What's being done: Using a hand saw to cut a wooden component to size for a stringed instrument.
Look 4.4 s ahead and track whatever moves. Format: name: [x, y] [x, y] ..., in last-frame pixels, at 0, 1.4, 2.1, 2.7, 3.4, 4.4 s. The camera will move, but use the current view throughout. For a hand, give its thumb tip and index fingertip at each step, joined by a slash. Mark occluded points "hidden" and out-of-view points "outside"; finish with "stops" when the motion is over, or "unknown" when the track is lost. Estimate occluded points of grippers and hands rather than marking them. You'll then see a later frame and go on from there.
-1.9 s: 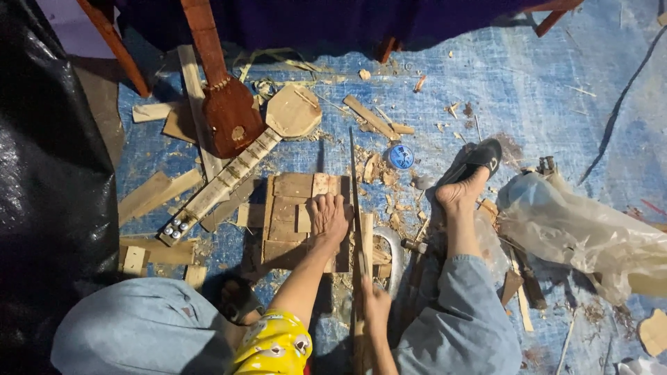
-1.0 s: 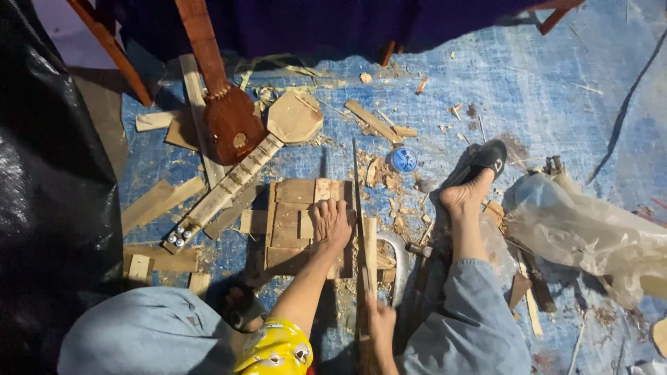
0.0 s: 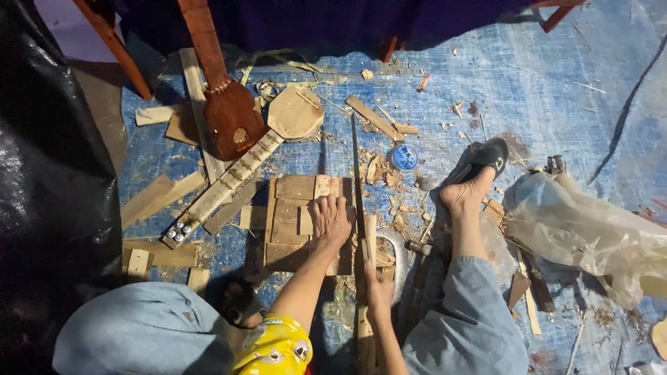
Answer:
hand saw: [360, 208] [362, 231] [361, 231] [359, 213] [361, 232] [362, 238]
right hand: [369, 264]/[368, 285] [372, 298]/[366, 315] [366, 300]/[357, 309] [365, 271]/[364, 291] [368, 301]/[359, 314] [368, 308]/[362, 319]

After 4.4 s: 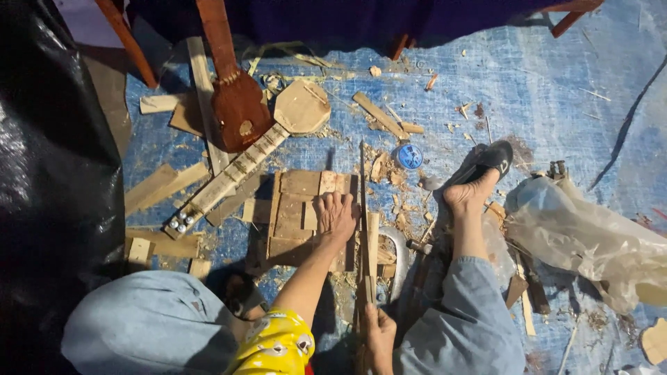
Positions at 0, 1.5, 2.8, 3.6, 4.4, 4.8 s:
hand saw: [365, 237] [381, 241] [384, 231] [368, 236] [365, 220] [366, 232]
left hand: [347, 210]/[346, 200] [343, 212]/[341, 201] [357, 220]/[355, 205] [345, 215]/[348, 206] stops
right hand: [369, 307]/[363, 318] [385, 301]/[377, 316] [385, 302]/[376, 316] [372, 306]/[363, 318] [369, 280]/[364, 293] [371, 295]/[365, 312]

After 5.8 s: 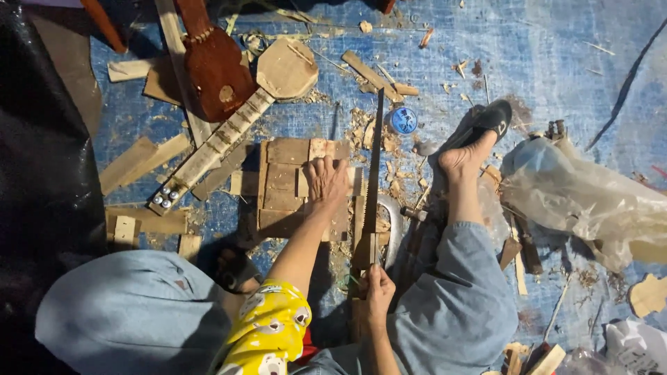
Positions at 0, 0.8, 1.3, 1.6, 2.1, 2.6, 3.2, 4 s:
hand saw: [372, 196] [359, 200] [357, 213] [356, 192] [354, 211] [353, 214] [355, 188] [356, 206]
left hand: [344, 171]/[339, 167] [339, 175]/[341, 164] [345, 178]/[338, 172] [338, 181]/[336, 172] [342, 179]/[334, 173] [339, 184]/[335, 174] [338, 182]/[336, 172] [345, 185]/[337, 174]
right hand: [375, 266]/[367, 278] [365, 272]/[356, 285] [364, 264]/[358, 277] [360, 256]/[355, 270] [361, 276]/[353, 291] [361, 279]/[352, 294] [361, 251]/[355, 270] [363, 269]/[355, 283]

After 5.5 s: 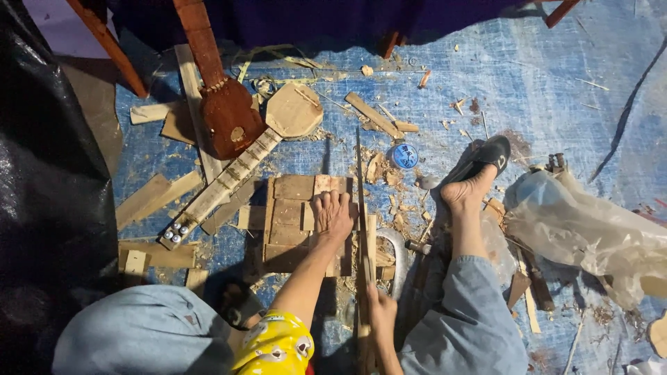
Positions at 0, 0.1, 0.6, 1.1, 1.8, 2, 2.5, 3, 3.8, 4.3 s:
hand saw: [363, 223] [362, 209] [363, 227] [362, 235] [363, 236] [363, 205] [362, 204] [363, 208] [363, 232] [363, 232]
right hand: [371, 287]/[363, 299] [368, 270]/[363, 286] [367, 301]/[363, 305] [361, 313]/[358, 307] [369, 306]/[362, 321] [369, 265]/[365, 285] [367, 263]/[364, 282] [368, 271]/[364, 294] [371, 301]/[366, 319] [370, 300]/[363, 316]

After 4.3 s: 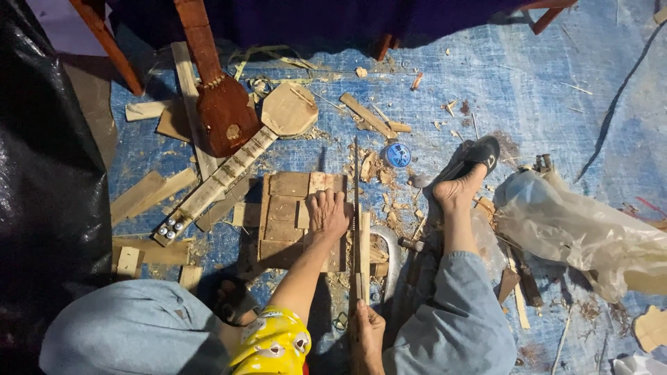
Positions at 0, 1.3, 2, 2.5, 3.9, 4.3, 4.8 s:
hand saw: [356, 233] [358, 202] [357, 228] [362, 238] [374, 250] stops
thin rectangular wooden board: [335, 230] [335, 231] [334, 229] [335, 228] [350, 249] [353, 258] [350, 240]
left hand: [345, 216]/[338, 200] [338, 211]/[338, 202] [347, 205]/[338, 198] [347, 200]/[337, 197] [359, 225]/[352, 218] [365, 228]/[358, 227] [378, 227]/[361, 209]
right hand: [363, 301]/[356, 317] [361, 261]/[360, 279] [366, 293]/[362, 314] [380, 307]/[372, 327] [380, 300]/[373, 316] [378, 298]/[373, 310] [379, 298]/[373, 307]

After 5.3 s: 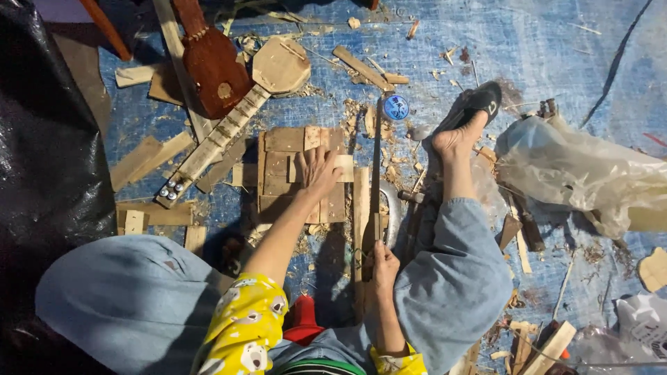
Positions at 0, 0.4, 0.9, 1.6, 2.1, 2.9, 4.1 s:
hand saw: [376, 185] [353, 176] [349, 178] [347, 172] [348, 165] [348, 174] [350, 192]
left hand: [342, 169]/[335, 153] [340, 166]/[335, 152] [331, 160]/[331, 155] stops
right hand: [376, 241]/[369, 255] [362, 239]/[355, 254] [359, 247]/[353, 260] [361, 236]/[356, 252] [360, 224]/[355, 242] [361, 236]/[358, 254] [359, 243]/[356, 260]

